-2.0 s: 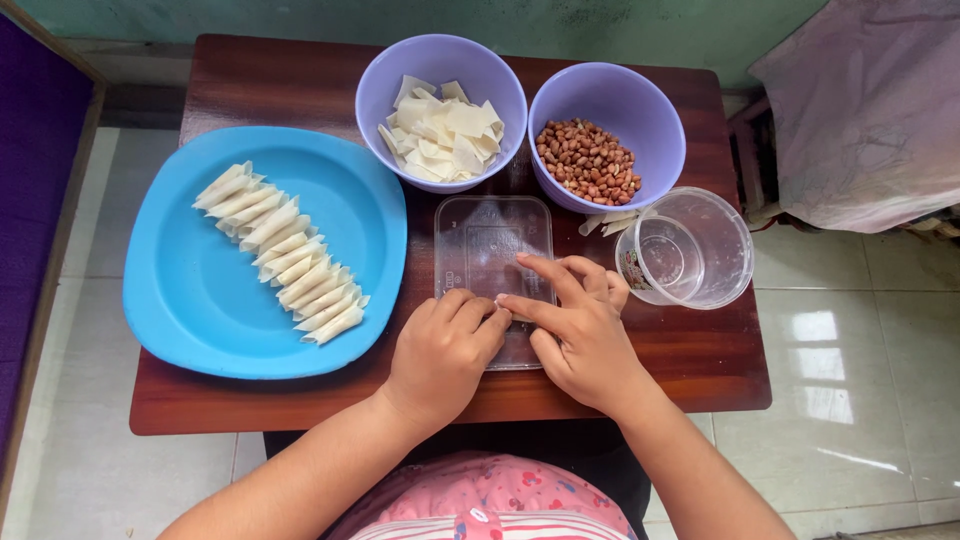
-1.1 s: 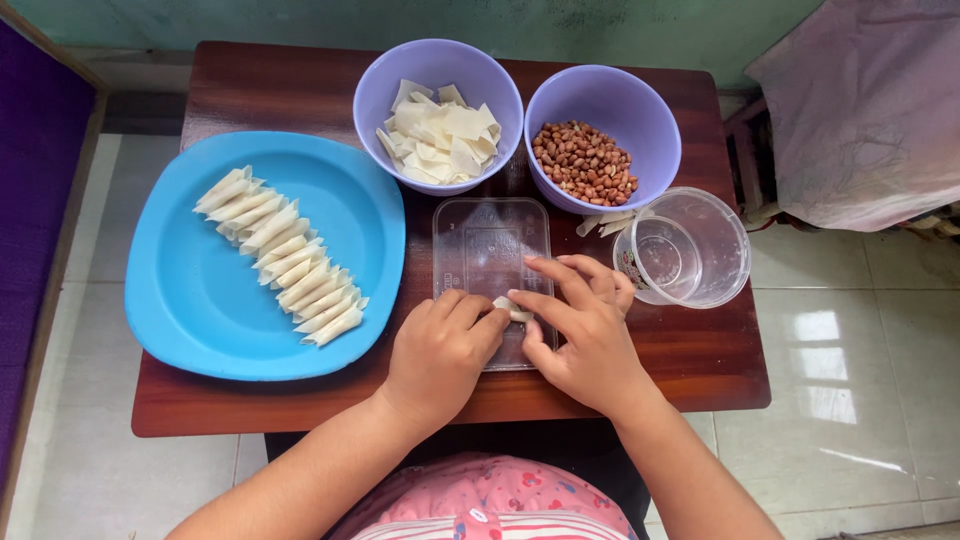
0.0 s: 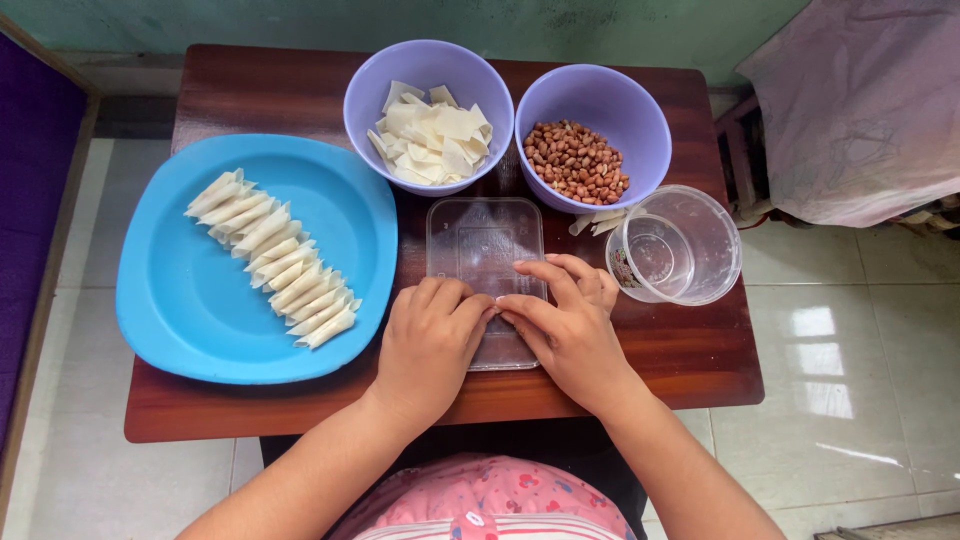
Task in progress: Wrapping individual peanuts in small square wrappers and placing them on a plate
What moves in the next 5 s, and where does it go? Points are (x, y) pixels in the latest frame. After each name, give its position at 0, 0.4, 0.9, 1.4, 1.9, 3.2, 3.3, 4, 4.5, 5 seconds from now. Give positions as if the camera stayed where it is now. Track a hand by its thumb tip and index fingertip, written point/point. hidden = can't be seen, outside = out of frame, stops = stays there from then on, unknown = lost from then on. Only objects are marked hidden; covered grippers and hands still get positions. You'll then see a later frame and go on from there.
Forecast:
rolled white wrapper with peanut filling: (495, 307) (496, 308) (494, 307) (497, 308) (504, 304) (497, 325) (496, 334) (282, 284) (275, 276) (276, 279)
left hand: (488, 308)/(485, 306) (491, 310)/(487, 308) (489, 310)/(485, 306) (495, 308)/(495, 295) (496, 309)/(497, 302) (492, 328)/(493, 323) (489, 339)/(489, 332) (273, 295)/(278, 284) (263, 282)/(267, 271) (263, 285)/(264, 279)
right hand: (506, 311)/(503, 305) (505, 308)/(500, 301) (503, 309)/(500, 304) (505, 311)/(507, 304) (511, 311)/(504, 294) (505, 334)/(499, 322) (501, 345)/(495, 331) (297, 283)/(295, 278) (286, 272)/(290, 267) (293, 276)/(290, 268)

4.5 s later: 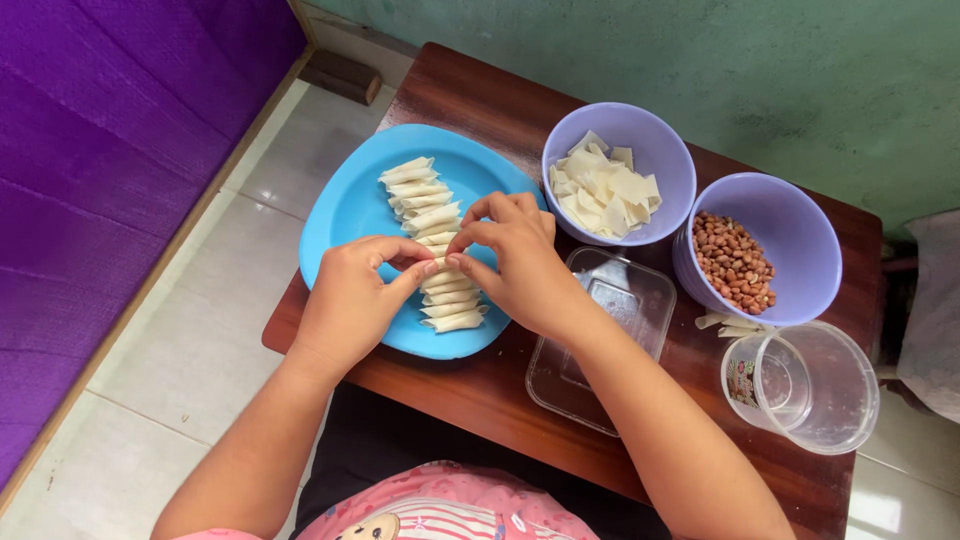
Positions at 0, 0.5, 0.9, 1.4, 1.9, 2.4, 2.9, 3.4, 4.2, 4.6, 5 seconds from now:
rolled white wrapper with peanut filling: (441, 262) (440, 265) (460, 257) stops
small square white wrapper: hidden hidden hidden hidden hidden (617, 182) (620, 170) (653, 258) (610, 376) (608, 350) (601, 357)
left hand: (431, 264)/(436, 256) (427, 265)/(428, 261) (443, 237)/(435, 233) (547, 157)/(574, 166) (560, 164)/(567, 185) (582, 173)/(592, 147) (600, 173)/(622, 146) (641, 279)/(641, 231) (595, 379)/(603, 364) (590, 371)/(601, 353) (589, 366)/(598, 351)
right hand: (451, 263)/(455, 260) (455, 268)/(457, 261) (540, 215)/(538, 199) (626, 194)/(618, 164) (607, 207)/(609, 197) (631, 181)/(621, 157) (649, 180)/(631, 147) (687, 248)/(680, 203) (628, 401)/(631, 370) (608, 396)/(612, 365) (608, 399)/(610, 375)

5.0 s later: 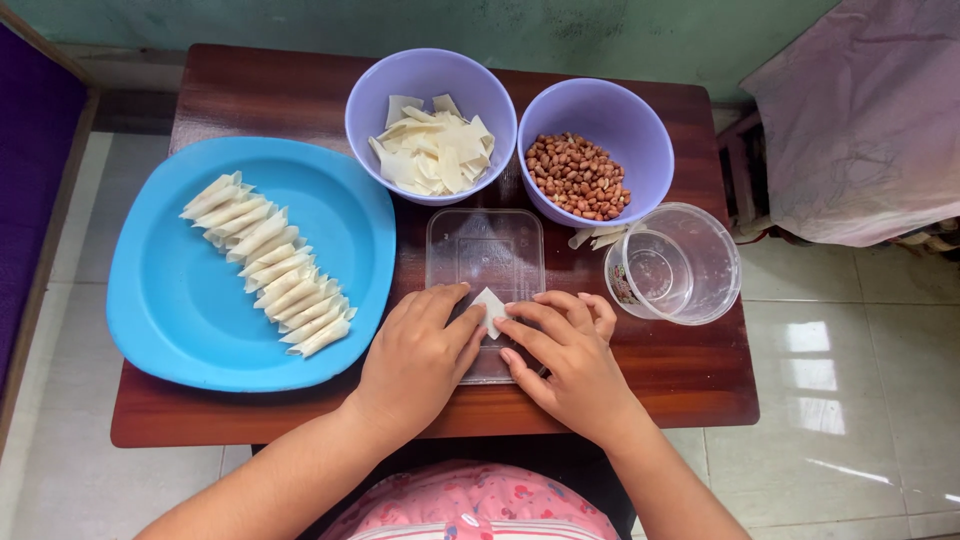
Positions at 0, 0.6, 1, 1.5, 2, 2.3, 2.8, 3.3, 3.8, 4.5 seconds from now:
reddish-brown peanut: hidden hidden hidden hidden (621, 161) (538, 322) (495, 324) (489, 323) hidden hidden
left hand: (478, 325)/(481, 307) (537, 270)/(536, 291) (558, 174)/(546, 166) (543, 163)/(555, 170) (596, 242)/(610, 241) (515, 352)/(516, 341) (476, 318)/(484, 306) (478, 319)/(481, 316) (495, 335)/(479, 338) (495, 334)/(482, 339)
right hand: (504, 350)/(497, 327) (628, 262)/(616, 243) (606, 191)/(591, 179) (588, 189)/(584, 180) (623, 165)/(634, 164) (533, 325)/(543, 324) (497, 326)/(496, 323) stops

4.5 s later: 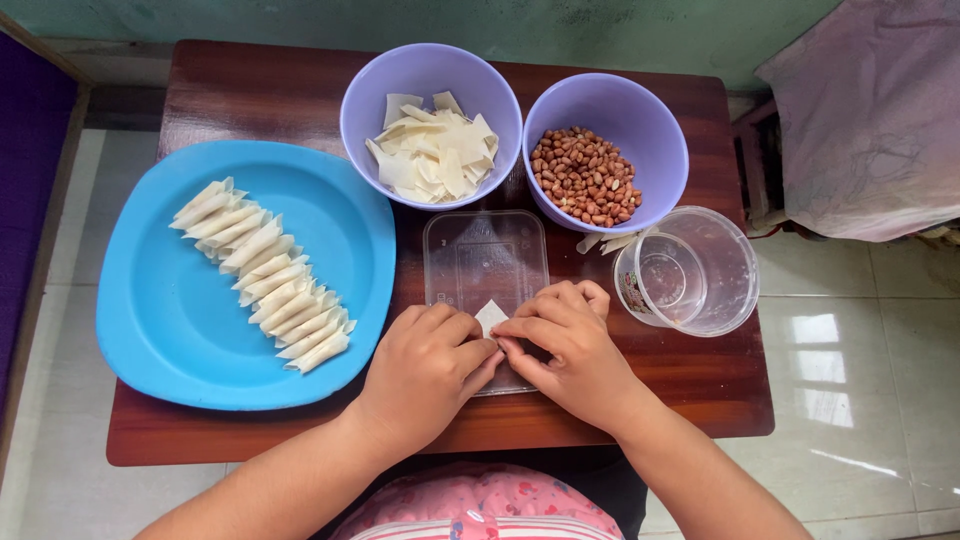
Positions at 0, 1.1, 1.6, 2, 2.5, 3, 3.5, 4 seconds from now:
left hand: (499, 346)/(486, 351) (496, 337)/(482, 340) (487, 340)/(496, 315) (488, 331)/(482, 343) (490, 336)/(481, 338) (490, 336)/(479, 336) (490, 338)/(482, 334) (490, 340)/(489, 325)

